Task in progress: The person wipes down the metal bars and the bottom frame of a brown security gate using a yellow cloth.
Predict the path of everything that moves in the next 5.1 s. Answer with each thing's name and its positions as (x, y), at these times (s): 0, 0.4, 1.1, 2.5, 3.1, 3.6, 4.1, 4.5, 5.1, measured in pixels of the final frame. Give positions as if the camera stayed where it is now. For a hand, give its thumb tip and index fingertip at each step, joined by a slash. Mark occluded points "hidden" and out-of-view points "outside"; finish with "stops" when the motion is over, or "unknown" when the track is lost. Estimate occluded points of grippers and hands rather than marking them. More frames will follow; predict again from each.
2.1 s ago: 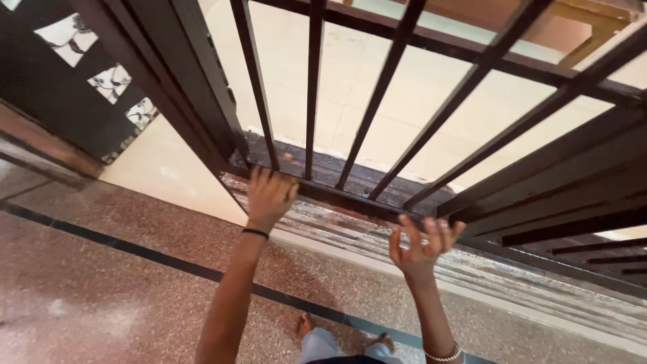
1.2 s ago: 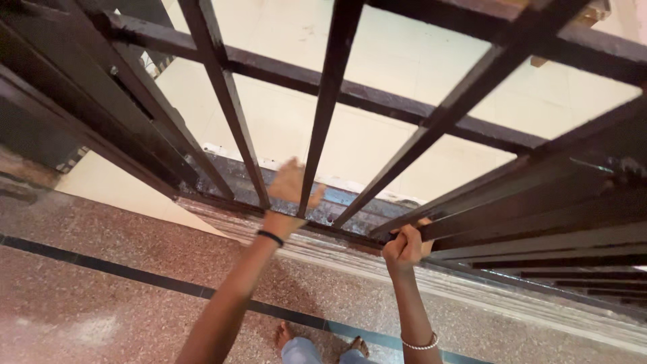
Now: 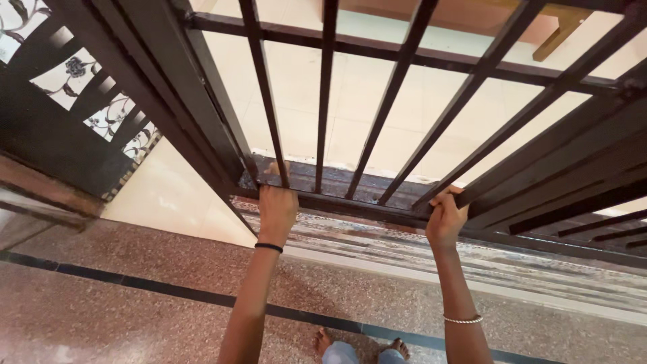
yellow cloth: (276, 169) (281, 190) (306, 162) (336, 182) (376, 185) (369, 187) (398, 195) (397, 199) (439, 171)
left hand: (291, 185)/(287, 164) (278, 197)/(280, 187) (316, 164)/(297, 154) (348, 179)/(332, 173) (388, 180)/(373, 163) (381, 185)/(364, 178) (402, 192)/(391, 181) (404, 197)/(391, 191) (441, 183)/(435, 174)
right hand: (443, 199)/(435, 201) (443, 198)/(435, 199) (462, 204)/(456, 206) (459, 201)/(451, 206) (454, 206)/(450, 212) (450, 209)/(444, 212) (440, 204)/(434, 205) (443, 204)/(437, 207) (436, 211)/(429, 210)

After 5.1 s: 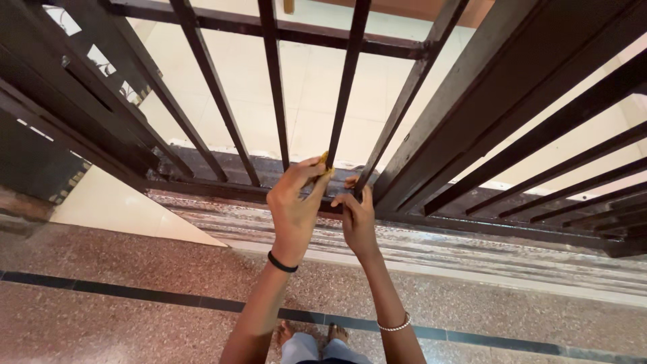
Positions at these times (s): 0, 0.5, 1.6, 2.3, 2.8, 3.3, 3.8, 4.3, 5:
yellow cloth: (326, 164) (307, 178) (321, 182) (250, 199) (201, 195) (206, 178) (216, 205) (238, 185) (335, 211)
left hand: (328, 176)/(322, 167) (308, 186)/(299, 172) (319, 188)/(315, 174) (253, 211)/(261, 189) (199, 209)/(199, 197) (206, 208)/(199, 181) (214, 221)/(217, 208) (265, 223)/(247, 192) (331, 219)/(334, 206)
right hand: (346, 203)/(338, 202) (337, 198)/(327, 193) (346, 224)/(339, 222) (337, 231)/(331, 223) (337, 225)/(350, 195) (333, 228)/(344, 196) (334, 228)/(344, 196) (328, 238)/(329, 207) (342, 266)/(358, 235)

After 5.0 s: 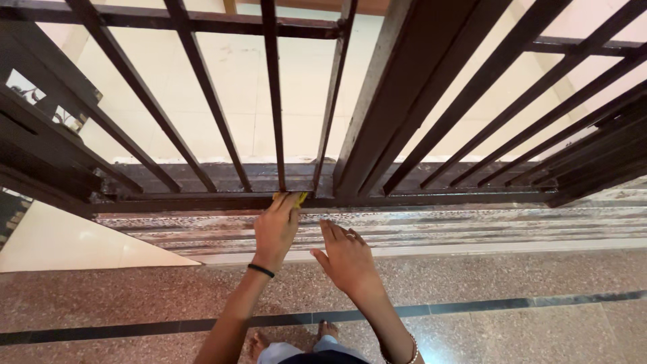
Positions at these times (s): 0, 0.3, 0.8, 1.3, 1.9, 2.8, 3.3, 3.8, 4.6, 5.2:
yellow cloth: (299, 199) (310, 200) (326, 198) (349, 180) (375, 189) (371, 184) (370, 205) (299, 201) (325, 190) (288, 185)
left hand: (296, 208)/(298, 194) (314, 208)/(313, 201) (297, 244)/(298, 230) (255, 226)/(258, 216) (267, 217)/(252, 197) (265, 217)/(249, 198) (262, 216)/(247, 200) (267, 218)/(255, 196) (257, 224)/(248, 198) (283, 218)/(284, 205)
right hand: (313, 251)/(325, 219) (318, 222)/(323, 197) (325, 218)/(334, 192) (353, 208)/(359, 189) (379, 225)/(386, 211) (381, 220)/(385, 193) (355, 211)/(362, 213) (268, 223)/(279, 196) (289, 233)/(307, 195) (295, 224)/(296, 211)

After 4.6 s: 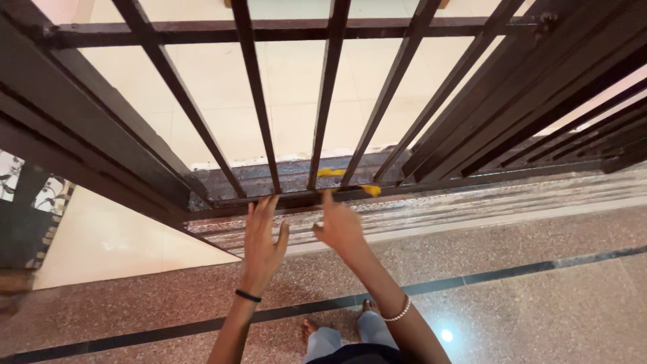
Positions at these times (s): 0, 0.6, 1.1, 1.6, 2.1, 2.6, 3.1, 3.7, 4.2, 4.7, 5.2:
yellow cloth: (349, 183) (310, 181) (303, 187) (239, 191) (270, 213) (245, 176) (278, 123) (309, 189) (270, 124) (270, 173) (280, 167)
left hand: (287, 223)/(275, 197) (310, 215)/(309, 202) (287, 215)/(290, 192) (225, 214)/(220, 194) (252, 216)/(246, 203) (235, 173)/(237, 156) (269, 96)/(271, 104) (303, 177)/(295, 154) (284, 93)/(300, 112) (282, 157)/(291, 171) (297, 146)/(299, 175)
right hand: (316, 229)/(330, 189) (319, 219)/(319, 206) (295, 222)/(298, 222) (248, 224)/(233, 195) (314, 247)/(303, 227) (335, 222)/(329, 208) (321, 215)/(314, 207) (349, 174)/(375, 151) (367, 75)/(384, 107) (353, 83)/(380, 102) (342, 140)/(360, 162)

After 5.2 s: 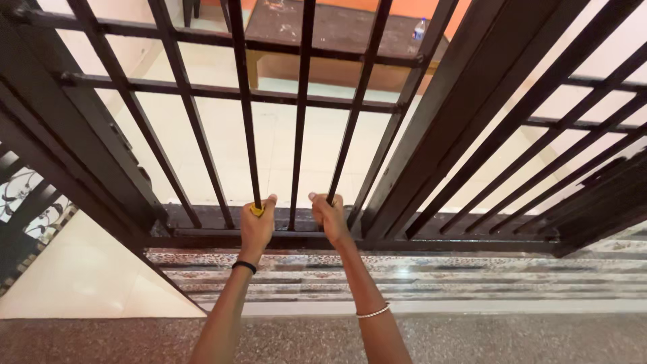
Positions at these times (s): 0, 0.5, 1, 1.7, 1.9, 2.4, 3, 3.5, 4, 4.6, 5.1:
yellow cloth: (258, 210) (270, 208) (271, 208) (252, 165) (254, 197) (239, 178) (263, 207) (263, 190) (267, 165) (275, 206) (274, 148)
left hand: (275, 194)/(273, 219) (285, 197)/(288, 207) (283, 197)/(285, 211) (275, 149)/(269, 173) (272, 183)/(271, 198) (257, 161)/(250, 178) (277, 190)/(275, 203) (278, 174)/(279, 191) (293, 143)/(272, 164) (291, 195)/(290, 206) (299, 130)/(292, 149)
right hand: (312, 194)/(325, 215) (319, 203)/(331, 220) (322, 199)/(333, 217) (309, 206)/(323, 222) (304, 203)/(320, 216) (299, 206)/(315, 221) (314, 200)/(326, 216) (318, 199)/(329, 215) (329, 199)/(332, 216) stops

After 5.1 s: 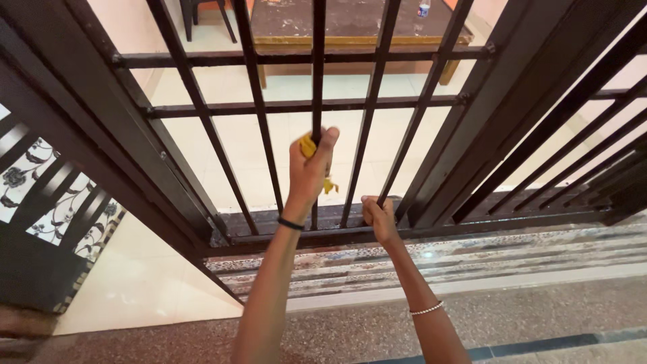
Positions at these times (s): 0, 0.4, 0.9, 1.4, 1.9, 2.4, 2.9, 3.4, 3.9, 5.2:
yellow cloth: (311, 154) (310, 212) (310, 160) (307, 209) (307, 192) (305, 169) (309, 216) (307, 181) (308, 224) (320, 139)
left hand: (336, 133)/(329, 153) (326, 198)/(322, 212) (329, 145)/(326, 167) (330, 193)/(324, 208) (329, 174)/(320, 195) (330, 153)/(321, 172) (325, 200)/(318, 218) (337, 168)/(313, 190) (329, 210)/(321, 229) (346, 121)/(334, 149)
right hand: (365, 196)/(373, 213) (364, 197)/(370, 214) (365, 202)/(374, 221) (364, 202)/(371, 220) (364, 205)/(373, 224) (362, 199)/(368, 217) (363, 202)/(371, 220) (366, 219)/(374, 237) (366, 211)/(374, 228) (369, 201)/(376, 219)

